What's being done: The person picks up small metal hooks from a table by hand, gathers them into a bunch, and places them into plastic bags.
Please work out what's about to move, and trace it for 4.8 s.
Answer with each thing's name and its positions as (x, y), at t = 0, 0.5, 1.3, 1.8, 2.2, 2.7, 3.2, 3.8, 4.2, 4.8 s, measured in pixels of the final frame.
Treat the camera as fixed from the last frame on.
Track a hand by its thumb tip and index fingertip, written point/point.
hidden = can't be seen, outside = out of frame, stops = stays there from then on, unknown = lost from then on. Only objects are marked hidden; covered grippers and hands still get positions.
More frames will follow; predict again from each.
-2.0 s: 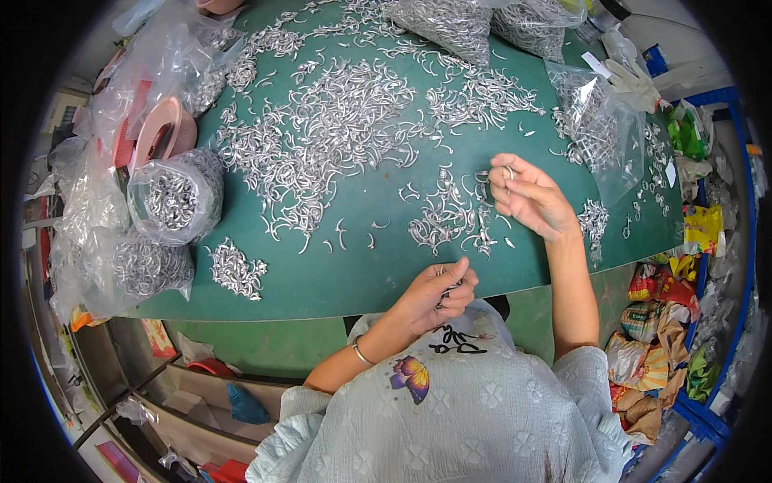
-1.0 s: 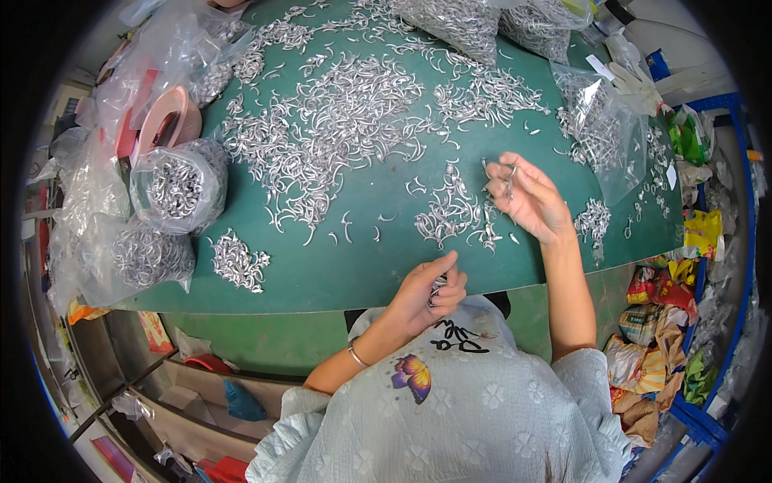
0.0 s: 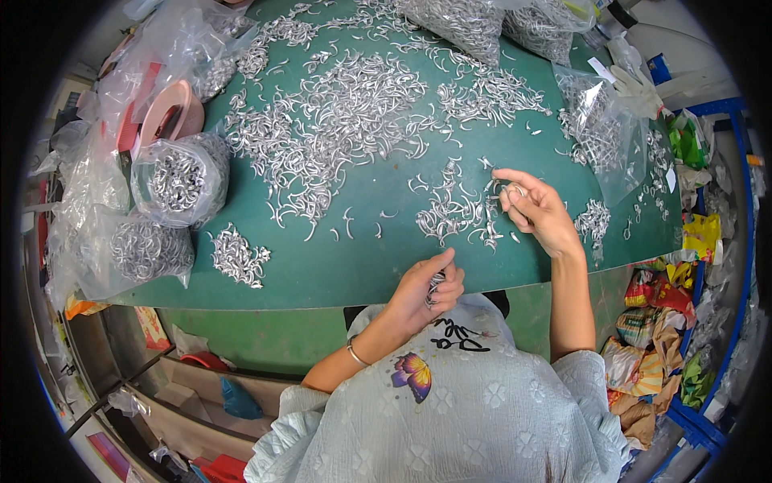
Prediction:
small bunch of silver metal hooks: (517, 193) (509, 189) (496, 184) (492, 197) (488, 209) (511, 215) (504, 213) (500, 202) (497, 195) (503, 183)
right hand: (514, 193)/(501, 186) (467, 189)/(476, 184) (474, 186)/(488, 189) (467, 233)/(472, 234) (470, 209)/(478, 207) (488, 215)/(491, 221) (504, 191)/(498, 201) (465, 186)/(479, 179) (496, 177)/(495, 177) (508, 165)/(502, 159)

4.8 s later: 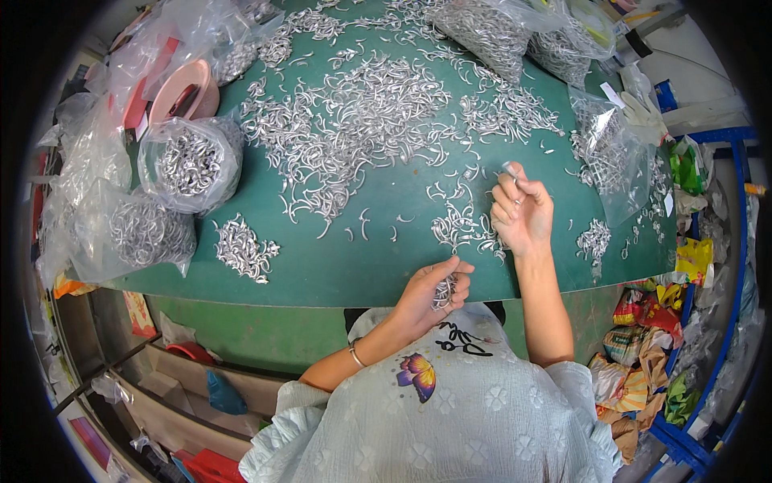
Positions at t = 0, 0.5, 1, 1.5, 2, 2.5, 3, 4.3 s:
small bunch of silver metal hooks: (516, 197) (514, 183) (512, 172) (508, 181) (517, 197) (503, 195) (491, 194) hidden
right hand: (523, 180)/(517, 175) (483, 170)/(491, 167) (493, 165)/(503, 172) (490, 177)/(501, 180) (511, 178)/(509, 185) (472, 187)/(483, 185) (477, 196)/(486, 192) (442, 163)/(457, 160)

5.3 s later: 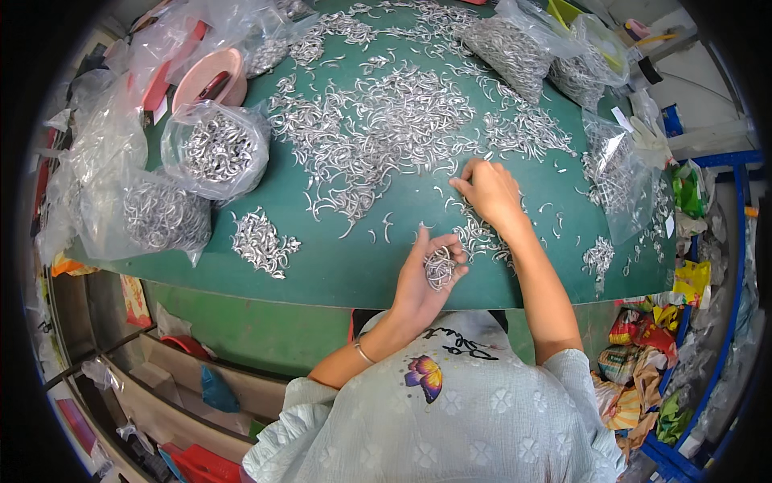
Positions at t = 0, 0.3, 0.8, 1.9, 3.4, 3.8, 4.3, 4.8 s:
bunch of curved silver metal hooks: (439, 267) (439, 257) (434, 263) (454, 314) (459, 313) (457, 303) (459, 293) (455, 291)
small bunch of silver metal hooks: hidden hidden hidden hidden hidden hidden (539, 270) (529, 284)
left hand: (424, 231)/(453, 238) (426, 222)/(448, 228) (431, 228)/(445, 238) (458, 275)/(448, 302) (464, 273)/(477, 294) (453, 267)/(479, 273) (457, 259)/(487, 256) (450, 256)/(461, 264)
right hand: (461, 181)/(472, 180) (458, 176)/(469, 175) (477, 178)/(484, 176) (508, 226)/(512, 220) (497, 254)/(503, 250) (544, 248)/(538, 251) (543, 260)/(536, 265) (531, 249)/(528, 272)

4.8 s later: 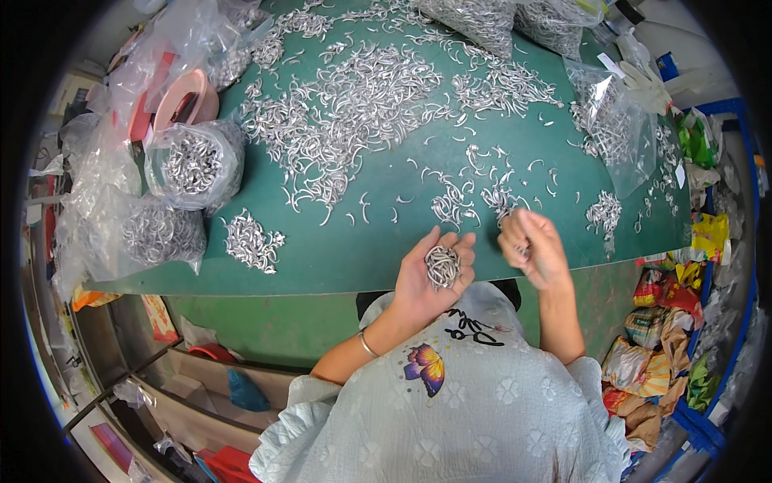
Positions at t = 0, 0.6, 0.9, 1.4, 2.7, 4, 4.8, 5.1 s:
bunch of curved silver metal hooks: (443, 266) (437, 251) (438, 249) (425, 261) (420, 268) (409, 270) stops
small bunch of silver metal hooks: (523, 250) (488, 255) hidden hidden (516, 224) (500, 216) (485, 200) (479, 193)
left hand: (434, 229)/(445, 236) (423, 215)/(436, 218) (425, 212)/(440, 219) (420, 226)/(441, 222) (419, 239)/(436, 231) (403, 240)/(420, 230) (408, 240)/(427, 231) (408, 241)/(426, 233)
right hand: (520, 211)/(521, 236) (468, 255)/(467, 260) (463, 258)/(454, 264) (517, 219)/(505, 224) (498, 210)/(501, 219) (476, 217)/(478, 214) (480, 183)/(479, 194) (455, 194)/(452, 184)

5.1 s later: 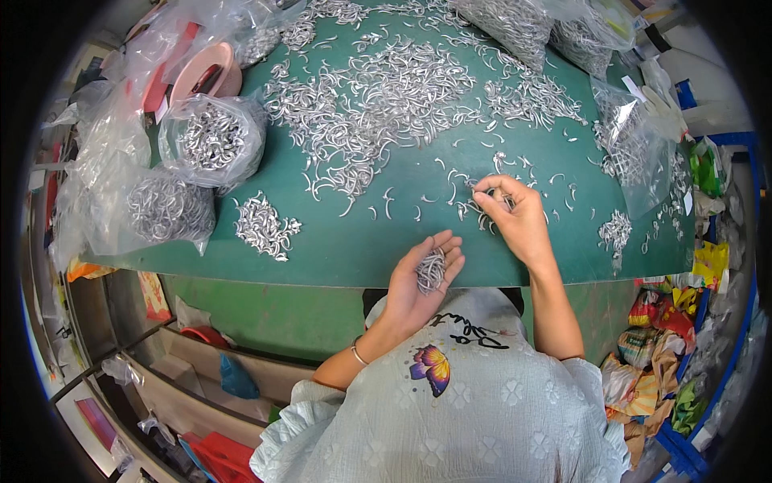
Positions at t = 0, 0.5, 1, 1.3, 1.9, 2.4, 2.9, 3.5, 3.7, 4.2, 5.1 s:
small bunch of silver metal hooks: (503, 200) (501, 208) (499, 216) (504, 214) (515, 210) (524, 207) (531, 212) (536, 212) (535, 210) (532, 208) (548, 220)
left hand: (428, 240)/(447, 234) (423, 237)/(441, 229) (433, 224)/(453, 228) (433, 229)/(441, 257) (439, 235)/(463, 244) (437, 239)/(460, 246) (435, 239)/(458, 246) (430, 239)/(456, 246) (434, 239)/(458, 246) (431, 241)/(454, 246) (441, 237)/(445, 263)
right hand: (480, 198)/(478, 188) (458, 199)/(467, 193) (477, 214)/(483, 204) (493, 214)/(501, 208) (504, 223)/(503, 227) (501, 203)/(502, 202) (528, 193)/(522, 194) (525, 199)/(520, 199) (535, 182)/(523, 188) (518, 186)/(512, 186) (527, 220)/(533, 210)

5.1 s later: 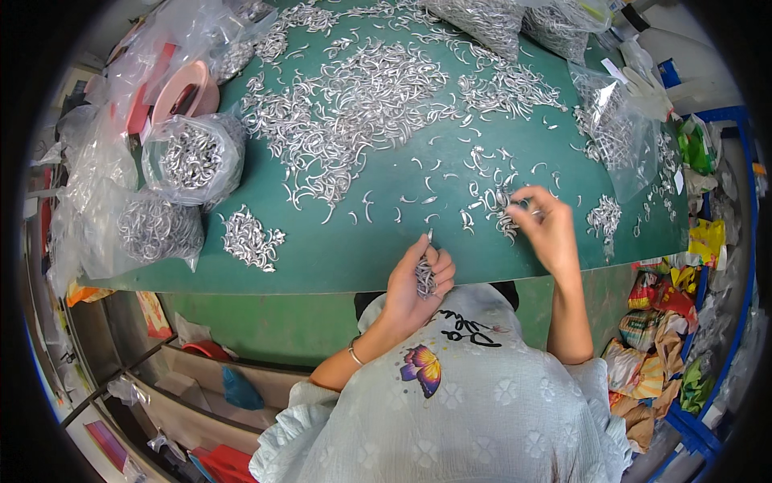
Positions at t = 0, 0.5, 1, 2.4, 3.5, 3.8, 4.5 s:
bunch of curved silver metal hooks: (425, 277) (439, 279) (461, 271) (446, 272) (456, 268) (452, 274) (452, 276)
small bunch of silver metal hooks: (532, 211) (553, 216) (516, 211) (511, 200) (511, 206) (508, 243) (547, 226)
left hand: (423, 237)/(429, 262) (442, 240)/(447, 266) (456, 232)/(471, 251) (449, 236)/(465, 246) (452, 234)/(474, 232) (453, 240)/(472, 246) (458, 243)/(474, 252)
right hand: (511, 212)/(516, 202) (536, 209)/(543, 208) (495, 214)/(501, 207) (499, 200)/(503, 202) (496, 203)/(498, 201) (485, 246)/(485, 242) (537, 204)/(535, 205)

